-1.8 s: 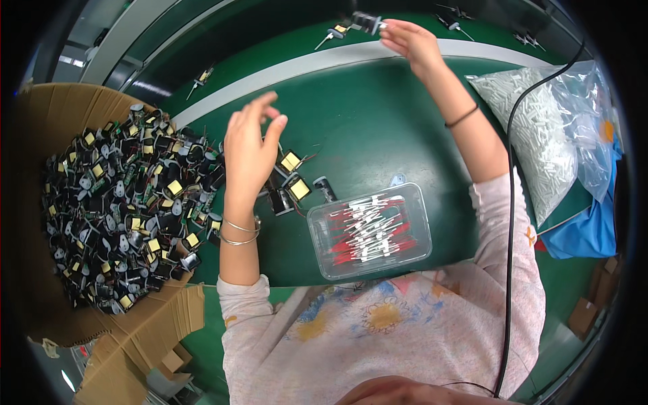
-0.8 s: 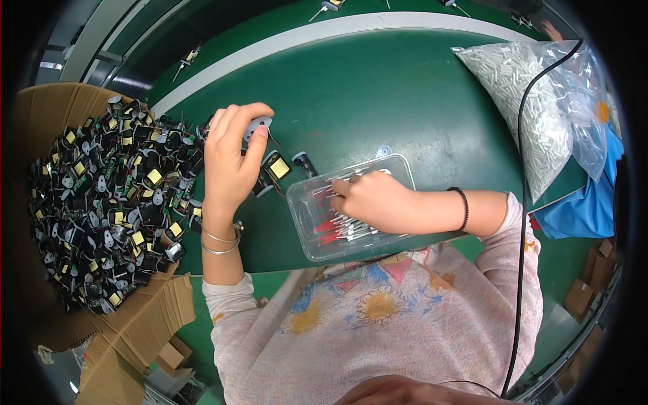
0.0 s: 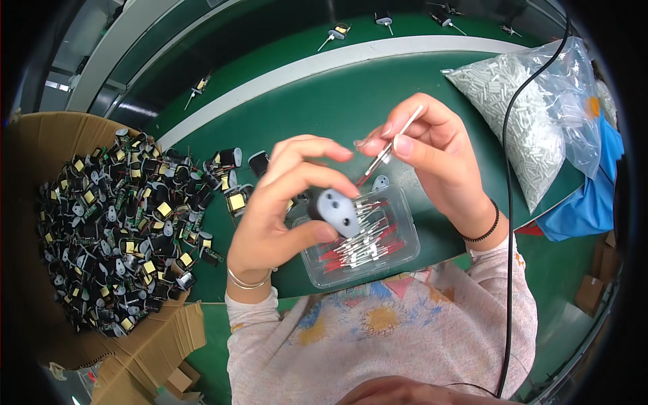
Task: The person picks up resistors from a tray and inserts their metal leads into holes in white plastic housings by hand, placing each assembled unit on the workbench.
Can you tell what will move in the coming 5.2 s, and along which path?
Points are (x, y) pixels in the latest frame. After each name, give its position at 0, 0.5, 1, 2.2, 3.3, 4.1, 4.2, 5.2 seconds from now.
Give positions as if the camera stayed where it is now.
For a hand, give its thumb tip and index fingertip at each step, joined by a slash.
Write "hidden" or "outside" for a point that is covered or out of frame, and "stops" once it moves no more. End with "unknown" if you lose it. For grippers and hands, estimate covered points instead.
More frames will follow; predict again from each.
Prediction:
black housing with pale cap: (330, 210) (335, 207) (335, 193) (338, 192) (349, 199) (339, 192) (338, 192) hidden
white resistor with wire leads: (393, 144) (391, 154) (433, 193) (409, 213) (389, 190) hidden hidden hidden
left hand: (349, 246)/(348, 192) (348, 244)/(354, 198) (353, 204)/(333, 173) (348, 202)/(322, 182) (357, 211)/(329, 185) (341, 201)/(325, 190) (340, 197)/(324, 186) (311, 171)/(311, 146)
right hand: (397, 142)/(393, 131) (379, 175)/(373, 161) (414, 203)/(433, 180) (393, 243)/(400, 223) (375, 214)/(379, 204) (375, 190)/(365, 183) (371, 186)/(362, 180) (367, 233)/(355, 228)

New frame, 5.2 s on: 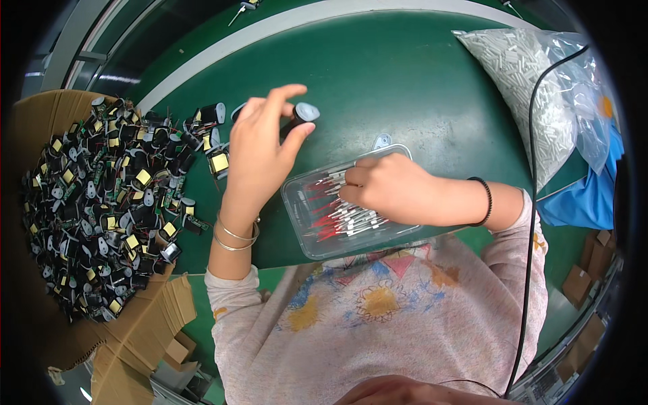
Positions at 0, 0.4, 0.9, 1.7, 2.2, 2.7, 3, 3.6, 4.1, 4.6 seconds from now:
black housing with pale cap: (301, 115) (311, 125) (321, 170) (332, 197) (332, 197) (341, 165) (342, 169) (326, 163) (321, 166) hidden
white resistor with wire leads: hidden hidden (349, 125) (388, 147) (460, 116) (450, 136) (448, 150) (406, 214) stops
left hand: (305, 126)/(304, 96) (318, 138)/(312, 99) (329, 195)/(336, 153) (343, 235)/(359, 182) (345, 226)/(362, 173) (359, 173)/(338, 135) (356, 172)/(336, 140) (341, 162)/(316, 140) (340, 167)/(307, 153) unknown
right hand: (367, 198)/(353, 192) (364, 207)/(356, 200) (385, 135)/(367, 121) (374, 165)/(372, 153) (434, 138)/(435, 108) (425, 150)/(435, 120) (428, 158)/(434, 125) (397, 197)/(415, 179) (394, 204)/(418, 184) (391, 208)/(417, 184)

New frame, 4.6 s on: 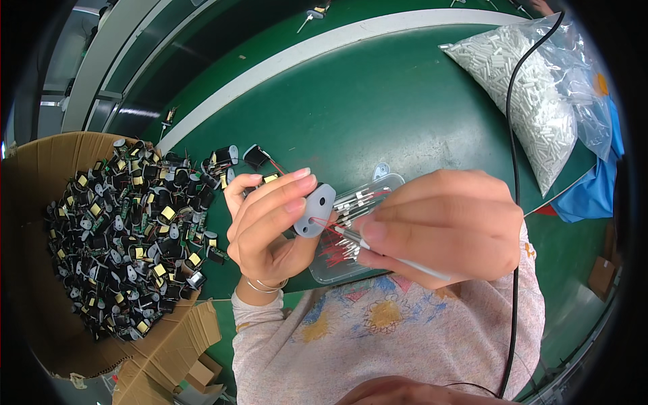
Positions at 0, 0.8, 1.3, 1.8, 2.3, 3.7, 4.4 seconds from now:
black housing with pale cap: hidden hidden (308, 205) (307, 212) (307, 209) (311, 215) (287, 71)
white resistor with wire leads: (375, 248) (355, 245) (347, 238) (347, 241) (337, 250) hidden (307, 65)
right hand: (366, 241)/(375, 223) (370, 255)/(375, 232) (382, 270)/(373, 226) (376, 251)/(365, 244) (371, 257)/(356, 253) (363, 215)/(342, 211) (304, 65)/(300, 63)

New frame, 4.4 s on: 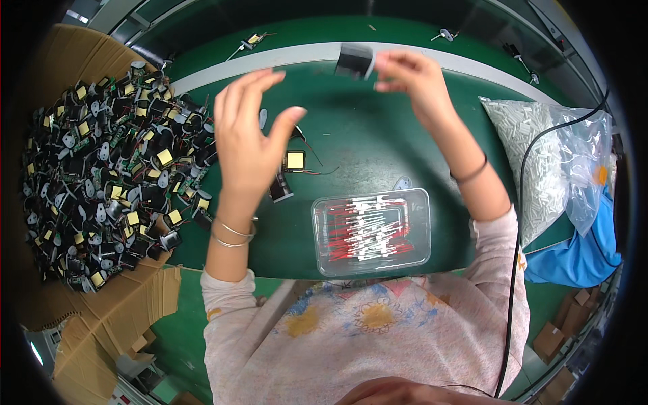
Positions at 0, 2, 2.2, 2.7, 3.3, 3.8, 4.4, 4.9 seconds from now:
black housing with pale cap: (355, 60) (454, 40) stops
black housing with pale cap: hidden (404, 199) (412, 182) (420, 188) (433, 180) (450, 186) (462, 192) (413, 174)
white resistor with wire leads: (377, 64) (474, 57) stops
white resistor with wire leads: hidden (490, 167) (504, 194) (476, 212) (459, 226) (448, 197) (427, 196) hidden
left hand: (305, 117)/(287, 87) (397, 241)/(411, 197) (401, 217)/(404, 169) (396, 199)/(393, 165) (391, 186)/(385, 162) (390, 194)/(390, 165) (381, 203)/(377, 194) (375, 185)/(374, 171)
right hand: (380, 63)/(375, 59) (471, 175)/(484, 153) (486, 199)/(505, 173) (458, 216)/(478, 196) (436, 228)/(460, 215) (429, 225)/(438, 210) (434, 208)/(429, 194) (415, 187)/(410, 174)

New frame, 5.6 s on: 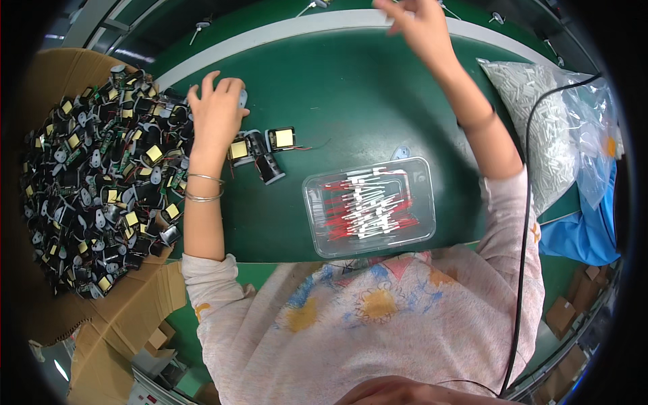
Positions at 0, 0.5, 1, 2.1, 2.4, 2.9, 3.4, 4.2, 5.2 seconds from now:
black housing with pale cap: (238, 99) (305, 95) (350, 168) (381, 162) (386, 162) (389, 163) (394, 161) (398, 166) (429, 172)
white resistor with wire leads: hidden hidden (409, 148) (489, 173) (490, 160) (508, 160) (523, 175) (545, 222) (389, 88)
left hand: (241, 108)/(241, 86) (324, 114)/(305, 77) (353, 205)/(350, 142) (383, 182)/(361, 138) (379, 174)/(358, 138) (371, 171)/(348, 139) (372, 168)/(353, 142) (370, 174)/(337, 148) (373, 189)/(350, 171)
right hand: (380, 9)/outside (369, 195)/(364, 187) (416, 162)/(406, 145) (443, 185)/(471, 157) (448, 171)/(462, 144) (440, 171)/(457, 143) (433, 180)/(453, 152) (413, 220)/(440, 212) (422, 176)/(414, 169)

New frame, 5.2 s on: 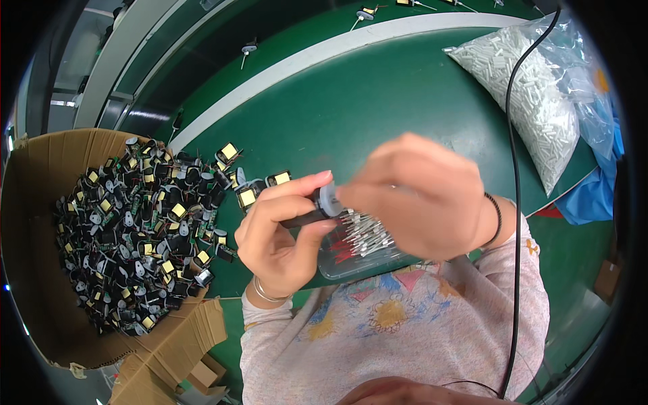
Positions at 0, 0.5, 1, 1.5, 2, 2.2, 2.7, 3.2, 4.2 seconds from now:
black housing with pale cap: (319, 204) (256, 142) (338, 19) (332, 24) (320, 36) stops
black housing with pale cap: (279, 179) (282, 178) (284, 178) (293, 177) (276, 163) (276, 166) (329, 210) (312, 189) (320, 207)
white resistor with wire leads: (303, 136) (292, 121) (301, 96) (312, 70) (323, 44) stops
white resistor with wire leads: hidden hidden hidden hidden hidden (357, 156) (356, 161) (401, 141) (393, 241)
left hand: (335, 215)/(308, 205) (297, 137)/(275, 116) (277, 189)/(277, 178) (300, 185)/(288, 178) (292, 169)/(276, 148) (298, 183)/(281, 153) (343, 241)/(339, 193) (333, 214)/(327, 174) (341, 209)/(315, 181)
right hand: (376, 194)/(354, 193) (315, 113)/(309, 107) (347, 7)/outside (378, 213)/(368, 210) (386, 207)/(381, 200) (384, 149)/(379, 142) (367, 169)/(359, 148) (393, 164)/(392, 125) (386, 233)/(382, 217)

